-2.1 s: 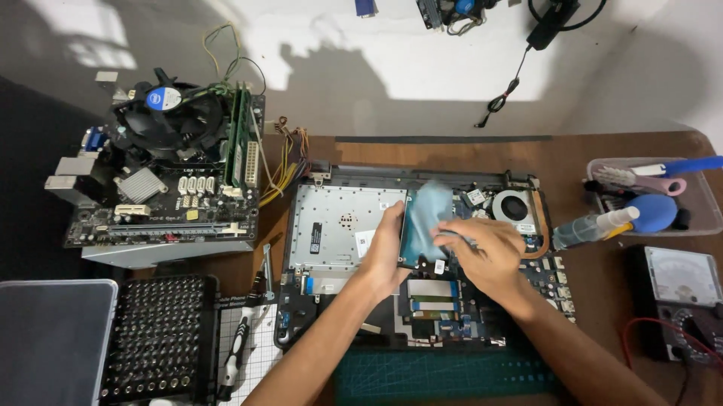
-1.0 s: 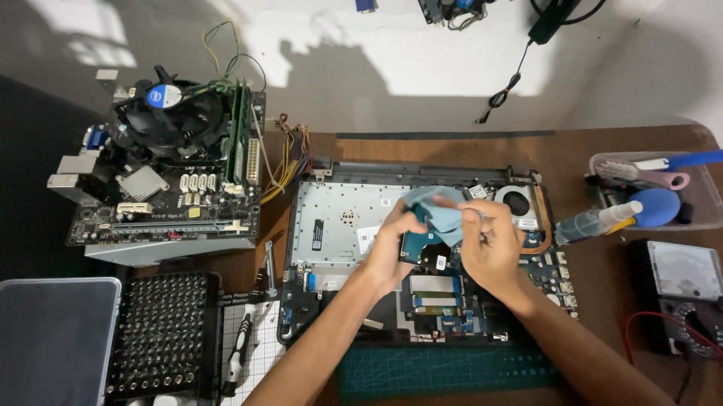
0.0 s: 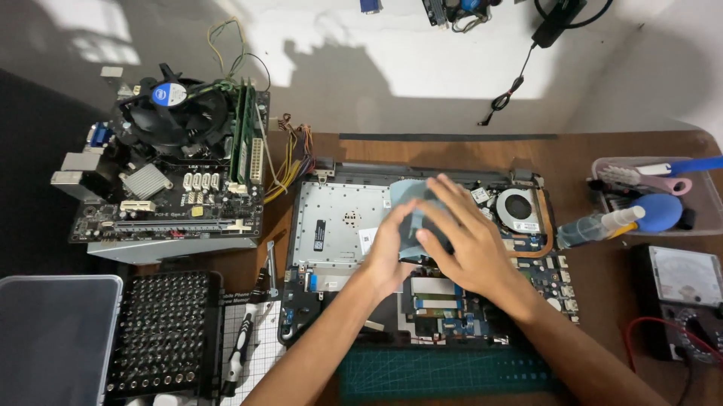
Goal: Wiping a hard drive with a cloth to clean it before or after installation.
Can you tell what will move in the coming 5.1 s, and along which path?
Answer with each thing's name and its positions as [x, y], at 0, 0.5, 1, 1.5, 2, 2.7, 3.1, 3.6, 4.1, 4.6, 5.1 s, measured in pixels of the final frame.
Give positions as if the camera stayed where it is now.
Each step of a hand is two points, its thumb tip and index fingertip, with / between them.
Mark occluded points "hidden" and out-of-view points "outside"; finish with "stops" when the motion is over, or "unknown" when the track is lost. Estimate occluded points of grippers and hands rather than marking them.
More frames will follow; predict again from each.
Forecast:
left hand: [406, 197]/[425, 207] [398, 191]/[395, 210] [396, 189]/[394, 210] [388, 179]/[395, 202] [392, 194]/[398, 201] [362, 192]/[407, 190] [370, 185]/[416, 184] [377, 187]/[421, 193] [374, 183]/[416, 191] [380, 185]/[412, 204] [381, 189]/[415, 205]
right hand: [420, 227]/[411, 202] [443, 204]/[463, 174] [456, 194]/[466, 181] [477, 187]/[477, 182] [423, 231]/[425, 230] [399, 277]/[389, 221] [406, 256]/[401, 205] [422, 236]/[407, 228] [416, 233]/[409, 211] [424, 232]/[414, 223] [444, 227]/[421, 239]

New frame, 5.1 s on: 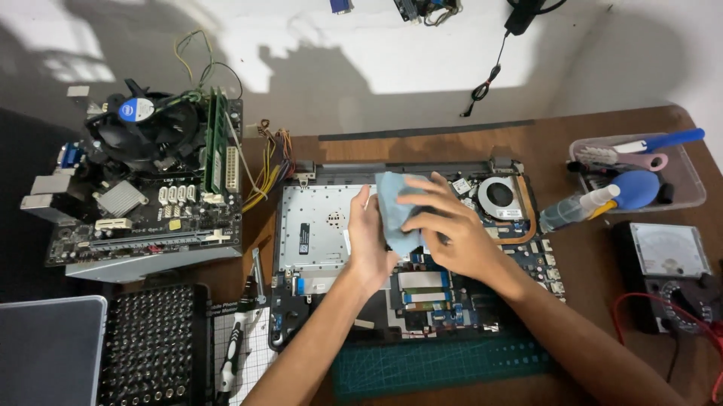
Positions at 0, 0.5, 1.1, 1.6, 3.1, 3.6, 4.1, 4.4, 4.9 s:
left hand: [360, 186]/[396, 200] [376, 181]/[412, 189] [359, 185]/[391, 200] [356, 188]/[391, 197] [354, 190]/[400, 182] [352, 183]/[395, 176] [351, 189]/[398, 189] [345, 186]/[395, 178] [347, 193]/[394, 184]
right hand: [426, 220]/[403, 233] [401, 240]/[377, 212] [389, 259]/[377, 211] [393, 249]/[379, 202] [401, 237]/[386, 212] [394, 255]/[379, 207] [404, 233]/[398, 177] [393, 259]/[376, 214] [403, 239]/[381, 218]

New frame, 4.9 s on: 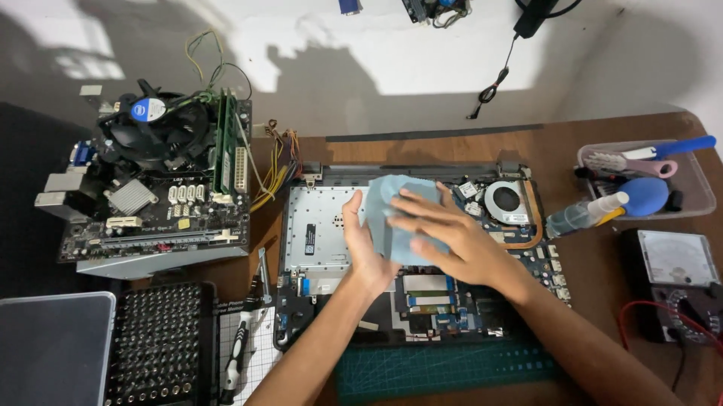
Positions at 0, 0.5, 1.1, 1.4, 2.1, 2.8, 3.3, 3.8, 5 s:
light blue cleaning cloth: [399, 214] [398, 209] [397, 209] [394, 213] [411, 218] [416, 207] [404, 219] [423, 210] [413, 224]
left hand: [352, 197]/[399, 188] [354, 192]/[401, 186] [357, 192]/[403, 185] [356, 190]/[399, 186] [365, 199]/[406, 204] [362, 194]/[410, 195] [363, 193]/[408, 196] [359, 198]/[402, 200] [357, 198]/[397, 201]
right hand: [407, 244]/[386, 222] [406, 229]/[396, 196] [404, 233]/[394, 202] [400, 248]/[388, 203] [438, 214]/[413, 224] [424, 210]/[421, 193] [425, 216]/[404, 212] [418, 218]/[420, 214] [423, 242]/[416, 244]

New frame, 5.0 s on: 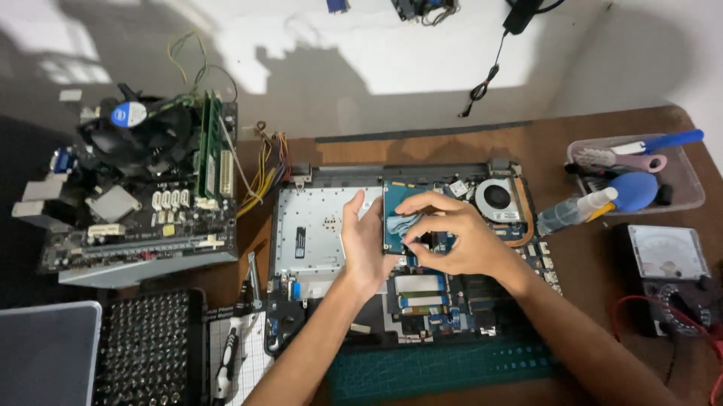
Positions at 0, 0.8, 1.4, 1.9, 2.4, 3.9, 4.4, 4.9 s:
left hand: [346, 198]/[386, 200] [352, 195]/[396, 197] [359, 193]/[403, 195] [357, 196]/[400, 196] [357, 194]/[397, 199] [362, 191]/[402, 194] [358, 195]/[393, 199] [359, 197]/[394, 201]
right hand: [413, 242]/[405, 244] [407, 220]/[397, 211] [414, 211]/[398, 188] [405, 218]/[402, 203] [412, 228]/[392, 209] [409, 219]/[400, 215] [412, 221]/[400, 221] [401, 235]/[393, 235]

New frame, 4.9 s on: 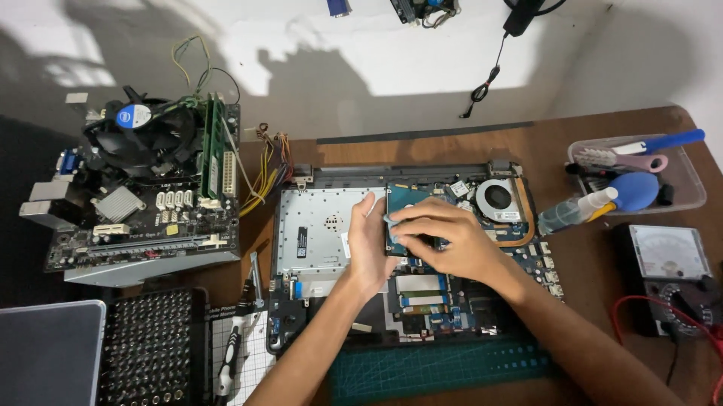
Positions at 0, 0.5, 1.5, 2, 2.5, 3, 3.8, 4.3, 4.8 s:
light blue cleaning cloth: [392, 228] [396, 208] [393, 235] [404, 214] [407, 210] [413, 199] [416, 206] [408, 213] [414, 210]
left hand: [360, 198]/[395, 201] [355, 199]/[391, 202] [352, 197]/[396, 197] [361, 194]/[406, 195] stops
right hand: [402, 235]/[394, 235] [416, 223]/[396, 223] [407, 237]/[395, 233] [423, 216]/[399, 215] [430, 212]/[409, 229] [425, 209]/[414, 209] [434, 193]/[430, 179] [416, 213]/[415, 201] [439, 205]/[418, 202]

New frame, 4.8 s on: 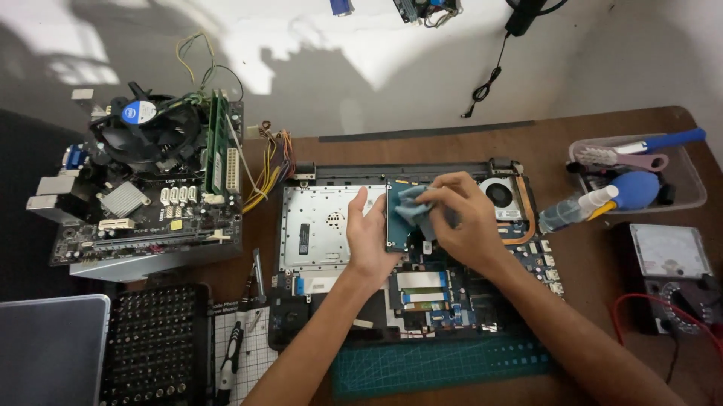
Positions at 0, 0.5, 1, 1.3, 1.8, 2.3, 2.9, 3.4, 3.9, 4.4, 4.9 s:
light blue cleaning cloth: [415, 208] [410, 205] [409, 203] [406, 202] [422, 210] [413, 211] [412, 202] [413, 205] [406, 212] [400, 216] [410, 198]
right hand: [439, 203]/[418, 199] [435, 203]/[417, 198] [430, 209]/[406, 191] [425, 213]/[405, 206] [423, 215]/[414, 199] [407, 219]/[407, 202] [421, 199]/[410, 188] [425, 207]/[407, 201] [418, 208]/[403, 203] [408, 227]/[400, 224] [425, 210]/[410, 203]

